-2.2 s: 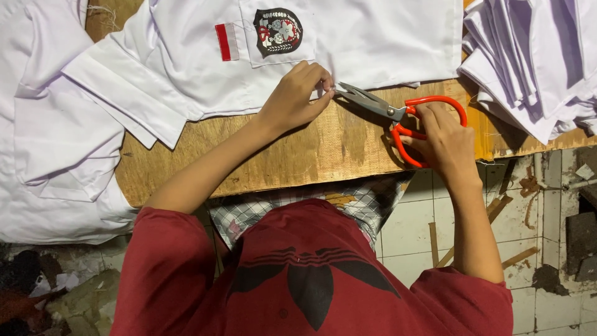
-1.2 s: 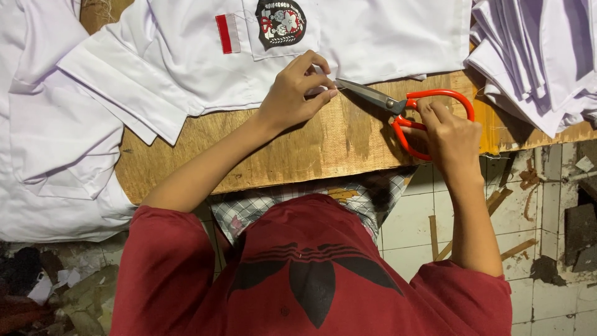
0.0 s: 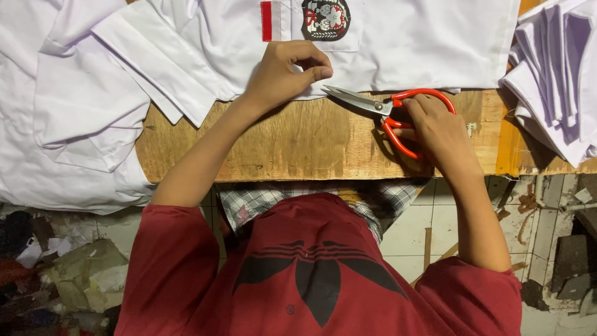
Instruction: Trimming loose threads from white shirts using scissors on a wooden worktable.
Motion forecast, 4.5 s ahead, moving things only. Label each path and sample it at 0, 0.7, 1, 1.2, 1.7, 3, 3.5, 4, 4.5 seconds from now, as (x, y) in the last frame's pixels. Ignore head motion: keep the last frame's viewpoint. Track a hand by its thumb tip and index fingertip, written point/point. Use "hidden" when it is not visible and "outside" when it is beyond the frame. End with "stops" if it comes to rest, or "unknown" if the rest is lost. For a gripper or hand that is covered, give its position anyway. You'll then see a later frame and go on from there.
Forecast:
red-handled scissors: (388, 109) (391, 126) (396, 129) (407, 128) (478, 130) (481, 124) (481, 120) (460, 121) (435, 116)
left hand: (333, 72)/(329, 73) (332, 119)/(326, 123) (334, 120)/(320, 117) (369, 96)/(367, 89) (426, 89)/(420, 76) (437, 84)/(432, 84) (438, 85)/(432, 84) (414, 51)/(407, 57) (404, 62)/(399, 61)
right hand: (400, 130)/(410, 113) (400, 143)/(409, 118) (406, 148)/(412, 121) (415, 147)/(428, 121) (456, 156)/(504, 131) (467, 150)/(512, 131) (468, 145)/(510, 124) (447, 139)/(479, 129) (440, 141)/(459, 116)

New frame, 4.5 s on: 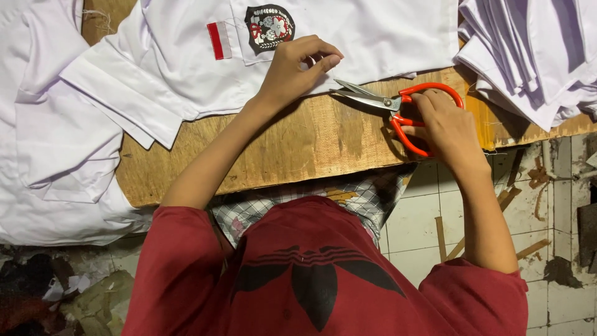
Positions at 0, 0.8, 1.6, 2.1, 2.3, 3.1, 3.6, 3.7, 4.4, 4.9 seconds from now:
red-handled scissors: (396, 105) (386, 111) (345, 123) stops
white shirt with pocket badge and flag patch: (271, 35) (271, 35) (271, 35) (271, 35) (272, 34) (270, 34) (271, 37) (267, 36) (265, 51) (274, 52)
left hand: (341, 59)/(340, 59) (332, 63)/(333, 67) (342, 110)/(333, 108) (382, 87)/(375, 70) (375, 82)/(373, 72) (364, 40)/(365, 42) (364, 58)/(370, 61) (359, 82)/(357, 60) (210, 107)/(209, 105) (150, 98)/(141, 115)
right hand: (406, 128)/(418, 101) (393, 128)/(403, 106) (359, 136)/(358, 112) (398, 76)/(401, 71) (408, 72)/(413, 68) (409, 89)/(411, 89) (393, 55)/(401, 33) (391, 47)/(393, 46) (404, 60)/(409, 70) (417, 61)/(424, 70)

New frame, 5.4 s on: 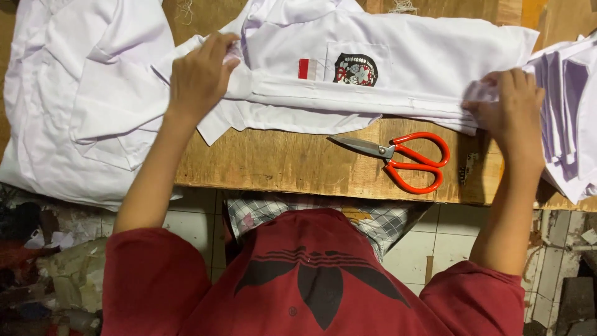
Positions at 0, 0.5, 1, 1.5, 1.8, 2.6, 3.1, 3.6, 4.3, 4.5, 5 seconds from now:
red-handled scissors: (390, 152) (390, 152) (390, 152) (390, 152) (390, 152) (390, 152) (390, 152) (390, 152) (404, 153) (445, 156) (492, 165)
white shirt with pocket badge and flag patch: (353, 68) (351, 68) (351, 70) (342, 75) (342, 75) (346, 68) (350, 65) stops
left hand: (237, 62)/(231, 41) (242, 88)/(255, 83) (276, 106)/(291, 90) (263, 82)/(277, 77) (251, 83)/(270, 81) (218, 105)/(191, 105) (249, 141)/(240, 150) (321, 98)/(320, 92) (438, 107)/(438, 97) (441, 107)/(442, 95) (481, 106)/(470, 102)
right hand: (465, 107)/(487, 80) (419, 120)/(406, 97) (386, 122)/(380, 104) (322, 63)/(324, 60) (294, 140)/(291, 130) (274, 120)/(265, 99) (291, 114)/(280, 109) (387, 153)/(388, 144) (428, 173)/(437, 165) (469, 182)/(481, 166) (490, 189)/(518, 173)

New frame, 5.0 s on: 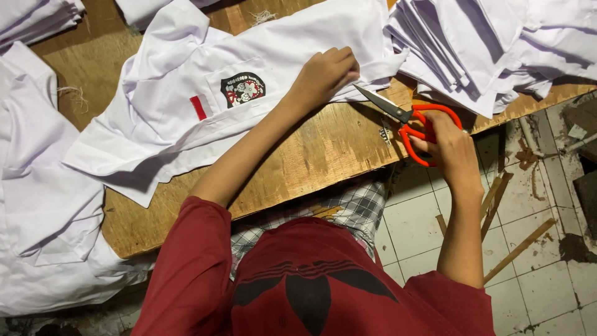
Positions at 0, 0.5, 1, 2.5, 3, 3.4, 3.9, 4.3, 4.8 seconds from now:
red-handled scissors: (408, 117) (417, 103) (414, 107) (392, 105) (391, 107) (403, 106) (397, 109) (394, 109) (392, 110)
left hand: (360, 74)/(352, 74) (356, 80)/(356, 70) (353, 67)/(348, 69) (343, 60)/(342, 66) (338, 59)/(337, 70) (346, 71)/(334, 79) (338, 77)/(330, 76) (335, 72)/(330, 75) (342, 73)/(334, 76)
right hand: (412, 140)/(425, 116) (405, 135)/(435, 100) (411, 136)/(431, 109) (392, 130)/(404, 106) (394, 128)/(408, 111) (404, 132)/(422, 106) (393, 134)/(416, 109) (390, 132)/(414, 110) (392, 132)/(409, 114)

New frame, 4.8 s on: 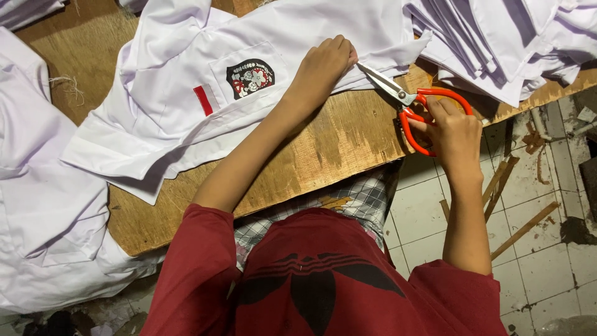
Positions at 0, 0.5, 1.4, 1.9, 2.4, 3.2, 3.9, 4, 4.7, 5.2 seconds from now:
red-handled scissors: (409, 99) (402, 102) (372, 101) (369, 101) (369, 99) (375, 87) (370, 101) (369, 101) (370, 106) (368, 106)
left hand: (356, 59)/(347, 61) (344, 44)/(343, 36) (332, 35)/(336, 25) (327, 25)/(324, 28) (310, 19)/(307, 31) (295, 108)/(292, 107) (293, 71)/(290, 74) (294, 71)/(290, 74) (298, 77)/(296, 77) (296, 77)/(295, 77)
right hand: (408, 122)/(427, 102) (400, 135)/(418, 110) (377, 129)/(389, 100) (377, 126)/(385, 98) (379, 122)/(386, 95) (382, 112)/(392, 89) (374, 130)/(386, 98) (372, 130)/(386, 96) (372, 133)/(384, 104) (371, 134)/(383, 104)

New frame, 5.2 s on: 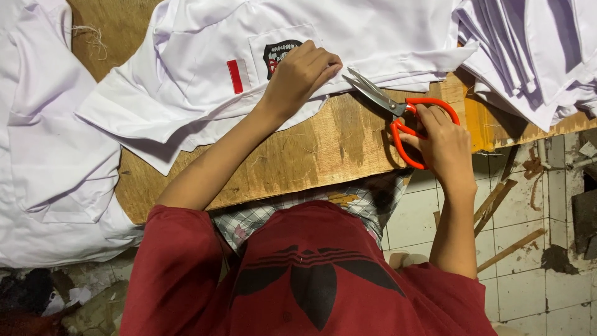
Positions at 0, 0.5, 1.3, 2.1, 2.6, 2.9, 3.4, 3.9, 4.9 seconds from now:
red-handled scissors: (400, 109) (399, 103) (379, 104) (360, 101) (367, 101) (358, 101) stops
left hand: (339, 67)/(336, 67) (338, 65)/(333, 64) (318, 37)/(320, 40) (306, 26)/(310, 31) (282, 96)/(274, 96) (280, 89)/(273, 85) (282, 84)/(274, 84) (280, 84)/(278, 83) (264, 79)/(264, 81)
right hand: (398, 138)/(417, 109) (398, 129)/(417, 104) (367, 142)/(401, 113) (370, 125)/(376, 94) (379, 126)/(385, 96) (369, 126)/(376, 93) (356, 134)/(378, 98) (353, 132)/(374, 99) (361, 126)/(375, 100)

